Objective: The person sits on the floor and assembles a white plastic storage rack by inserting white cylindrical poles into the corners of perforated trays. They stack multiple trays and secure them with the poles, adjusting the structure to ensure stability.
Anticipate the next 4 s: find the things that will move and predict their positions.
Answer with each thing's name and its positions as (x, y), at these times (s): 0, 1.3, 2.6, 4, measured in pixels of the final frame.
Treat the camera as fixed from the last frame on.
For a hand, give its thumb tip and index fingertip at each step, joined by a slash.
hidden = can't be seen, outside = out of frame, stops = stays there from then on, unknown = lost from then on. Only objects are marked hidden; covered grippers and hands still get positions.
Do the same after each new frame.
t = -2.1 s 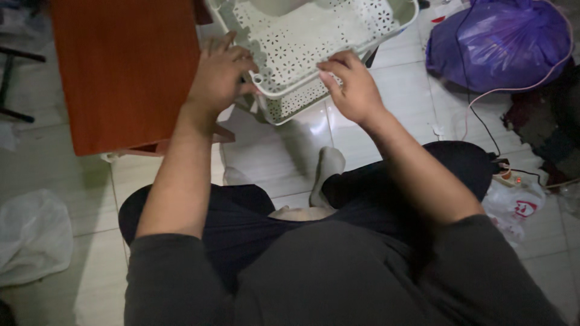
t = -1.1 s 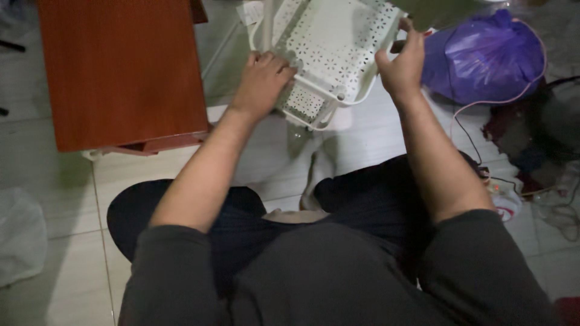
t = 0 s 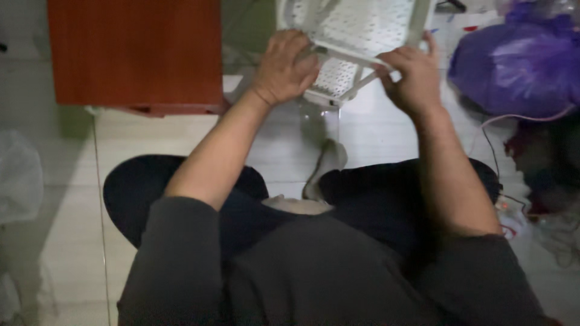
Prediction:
white tiered storage rack: (353, 38) (341, 19) (354, 6) (362, 34)
white cylindrical pole: hidden hidden (261, 19) (479, 55)
left hand: (315, 72)/(315, 59) (223, 58)/(215, 39) (265, 66)/(260, 58) (369, 99)/(388, 63)
right hand: (379, 69)/(380, 67) (381, 75)/(383, 69) (377, 80)/(382, 63) (457, 57)/(459, 52)

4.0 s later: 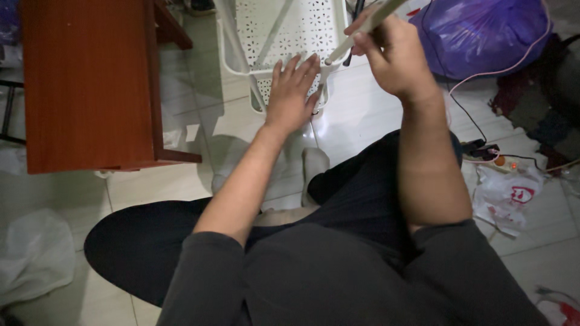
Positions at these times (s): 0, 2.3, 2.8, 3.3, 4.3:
white tiered storage rack: (285, 41) (304, 41) (304, 42) (284, 46) (275, 43)
white cylindrical pole: (370, 24) (347, 3) (347, 3) (351, 7) (351, 7)
right hand: (358, 32)/(358, 28) (335, 34)/(342, 26) (334, 32)/(339, 21) (343, 36)/(358, 39) (233, 64)/(232, 54)

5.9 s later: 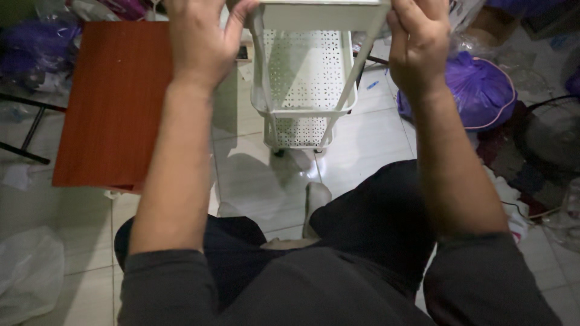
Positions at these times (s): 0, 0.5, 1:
right hand: (397, 16)/outside (396, 10)/outside (396, 29)/outside

